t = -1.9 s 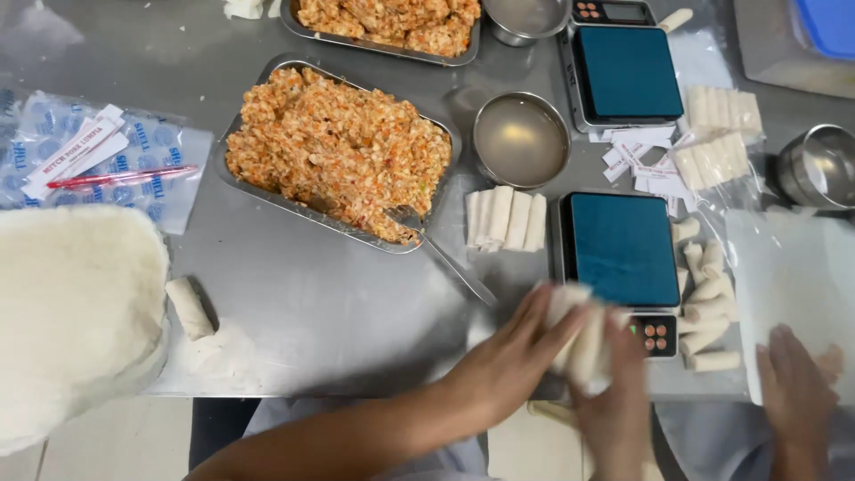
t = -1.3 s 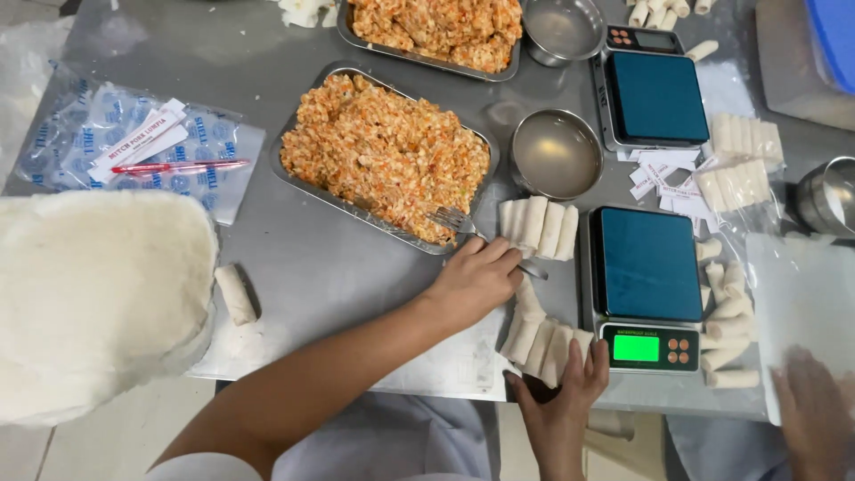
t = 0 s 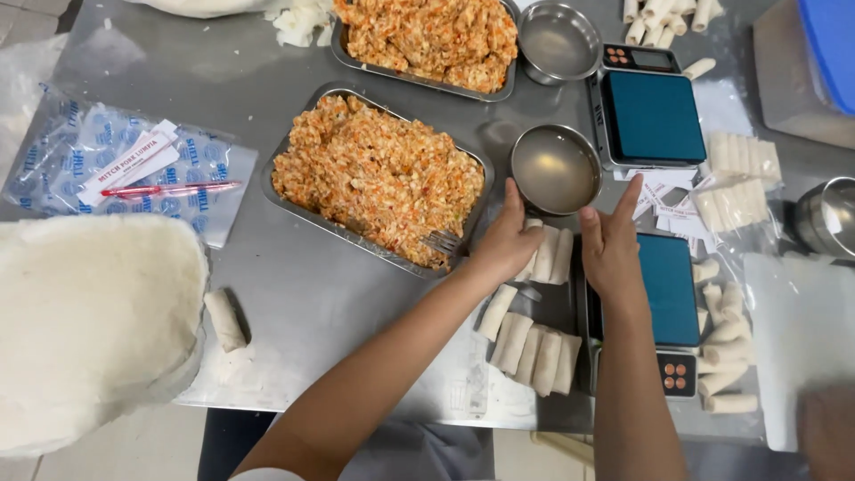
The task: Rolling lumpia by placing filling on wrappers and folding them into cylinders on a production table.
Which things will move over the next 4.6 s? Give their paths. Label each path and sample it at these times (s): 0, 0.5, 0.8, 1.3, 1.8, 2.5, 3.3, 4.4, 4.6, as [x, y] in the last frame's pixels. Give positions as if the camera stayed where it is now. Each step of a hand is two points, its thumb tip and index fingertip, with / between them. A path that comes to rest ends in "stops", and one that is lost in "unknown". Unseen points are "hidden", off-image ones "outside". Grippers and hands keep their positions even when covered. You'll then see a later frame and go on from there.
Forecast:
bunch of rolled lumpia: [532, 350] [532, 350] [532, 350] [532, 350] [532, 350] [532, 350] [521, 320] [524, 309] [524, 309]
metal fork: [454, 249] [454, 249] [454, 249] [454, 249] [484, 259] [424, 160] [417, 159] stops
left hand: [540, 230]/[509, 177] [292, 238]/[261, 209] [343, 227]/[337, 232] [367, 255]/[360, 261] [524, 303]/[529, 307] [425, 126]/[418, 142] [477, 344]/[504, 278] [301, 403]/[306, 369] [254, 350]/[215, 290]
right hand: [587, 208]/[639, 179] [584, 277]/[604, 240] [604, 404]/[602, 382] [516, 414]/[571, 382] [514, 405]/[564, 373] [514, 408]/[562, 375] [501, 347]/[551, 310] [476, 419]/[524, 382] [411, 428]/[415, 397]

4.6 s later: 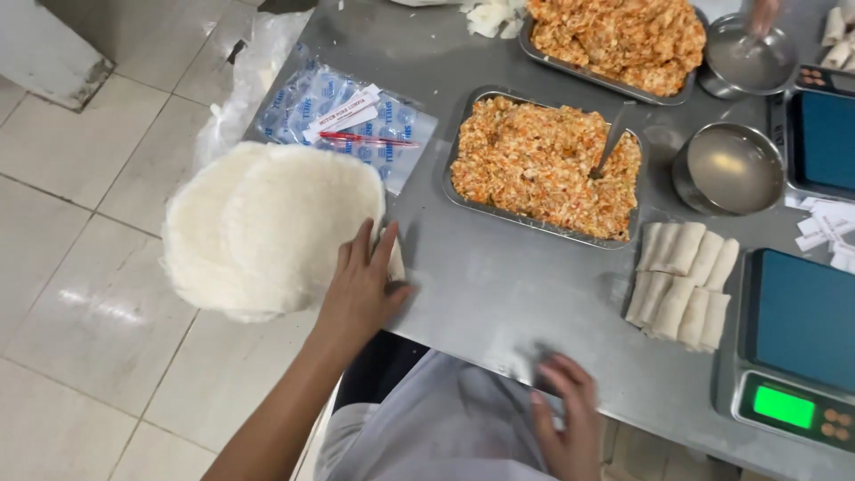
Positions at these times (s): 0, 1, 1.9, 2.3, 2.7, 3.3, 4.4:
single rolled lumpia: [394, 261] [689, 377] [677, 368] stops
round lumpia wrapper: hidden hidden [304, 217] [310, 217] [456, 312] [475, 308] [493, 307]
left hand: [405, 289]/[391, 229] [321, 283]/[331, 230] [324, 262]/[324, 252] [320, 258]/[341, 247] [413, 229]/[431, 221] [511, 330]/[498, 336] [475, 296]/[476, 284]
right hand: [538, 393]/[545, 365] [688, 379]/[706, 366] [460, 360]/[449, 347] [380, 303]/[381, 253] [524, 326]/[526, 307] [541, 356]/[538, 334] [539, 304]/[541, 299]

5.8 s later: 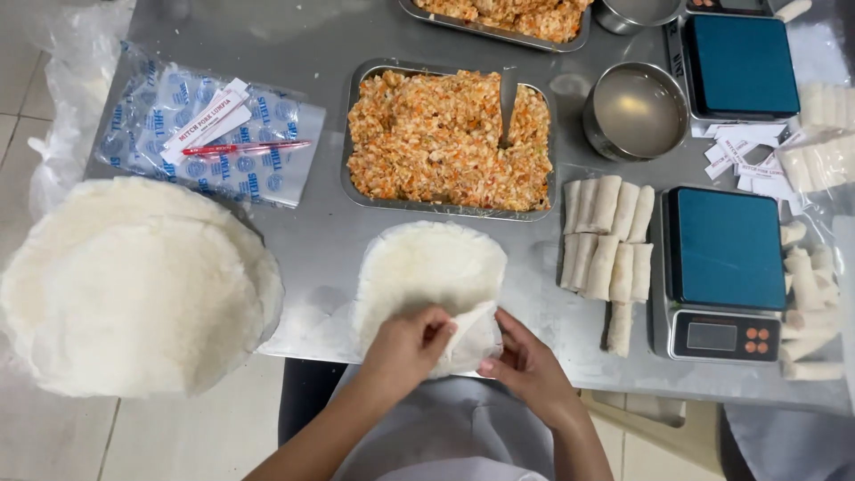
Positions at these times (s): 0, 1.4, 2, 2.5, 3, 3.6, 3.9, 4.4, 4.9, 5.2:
round lumpia wrapper: [430, 294] [424, 315] [419, 283] [418, 279] [419, 285] [421, 286] stops
left hand: [451, 327]/[450, 331] [383, 282]/[390, 274] [240, 284]/[246, 275] [445, 318]/[445, 321] [441, 320]/[444, 299] [459, 287]/[455, 284] [464, 303]/[463, 274] [460, 276]/[454, 272] [475, 289]/[477, 278] [474, 280]/[465, 287]
right hand: [483, 355]/[494, 315] [474, 276]/[480, 268] [491, 313]/[481, 302] [474, 342]/[480, 305] [480, 324]/[473, 305] [483, 288]/[483, 276] [488, 289]/[480, 286] [489, 299]/[482, 289] [489, 292]/[479, 289] [492, 295]/[481, 298]

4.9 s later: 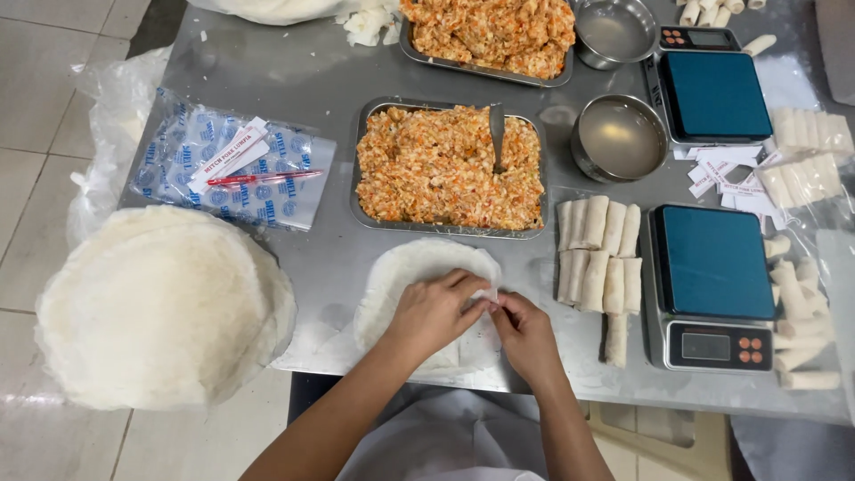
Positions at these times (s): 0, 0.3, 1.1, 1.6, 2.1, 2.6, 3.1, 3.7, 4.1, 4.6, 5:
metal fork: [497, 138] [497, 138] [497, 138] [497, 138] [497, 138] [497, 138] [497, 138] [523, 151] [540, 159] [415, 213] [463, 321]
round lumpia wrapper: [427, 303] [429, 306] [432, 308] [459, 310] [472, 321] [458, 333] [422, 297] stops
round lumpia wrapper: hidden hidden hidden hidden [437, 321] [280, 336] [164, 307] stops
small portion of orange filling: hidden hidden hidden hidden hidden hidden hidden hidden hidden [379, 209] [421, 314]
left hand: [480, 304]/[482, 294] [479, 295]/[471, 302] [461, 287]/[451, 289] [445, 274]/[452, 267] [423, 276]/[430, 282] [171, 297]/[180, 310] [93, 277]/[57, 243] [404, 292]/[399, 282] [371, 252]/[374, 245] [371, 234]/[358, 207] [365, 312]/[373, 310]
right hand: [494, 307]/[484, 305] [496, 310]/[487, 313] [495, 308]/[489, 292] [494, 266]/[482, 261] [505, 287]/[492, 285] [545, 294]/[532, 291] [524, 285]/[528, 250] [516, 155]/[512, 148] [590, 177]/[585, 197] [455, 239]/[436, 226] [504, 340]/[482, 313]

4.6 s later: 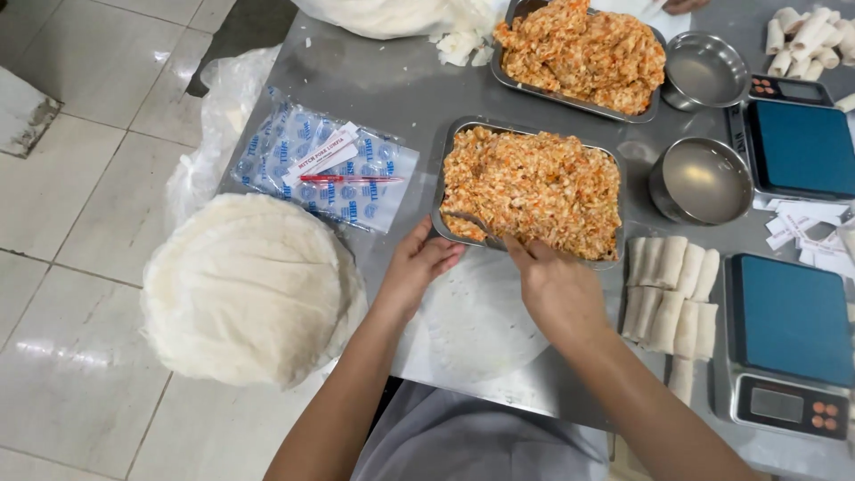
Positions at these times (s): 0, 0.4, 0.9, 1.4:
metal fork: [492, 234] [523, 344] [540, 367] [596, 275]
round lumpia wrapper: [481, 318] [481, 318] [481, 318] [493, 331]
small portion of orange filling: [461, 226] [484, 331] [483, 332] [493, 367]
left hand: [443, 248]/[429, 220] [437, 323]/[445, 322] [466, 371]/[468, 361] [475, 392]/[479, 385]
right hand: [530, 263]/[510, 248] [564, 368]/[544, 339] [586, 399]/[561, 377] [653, 338]/[616, 291]

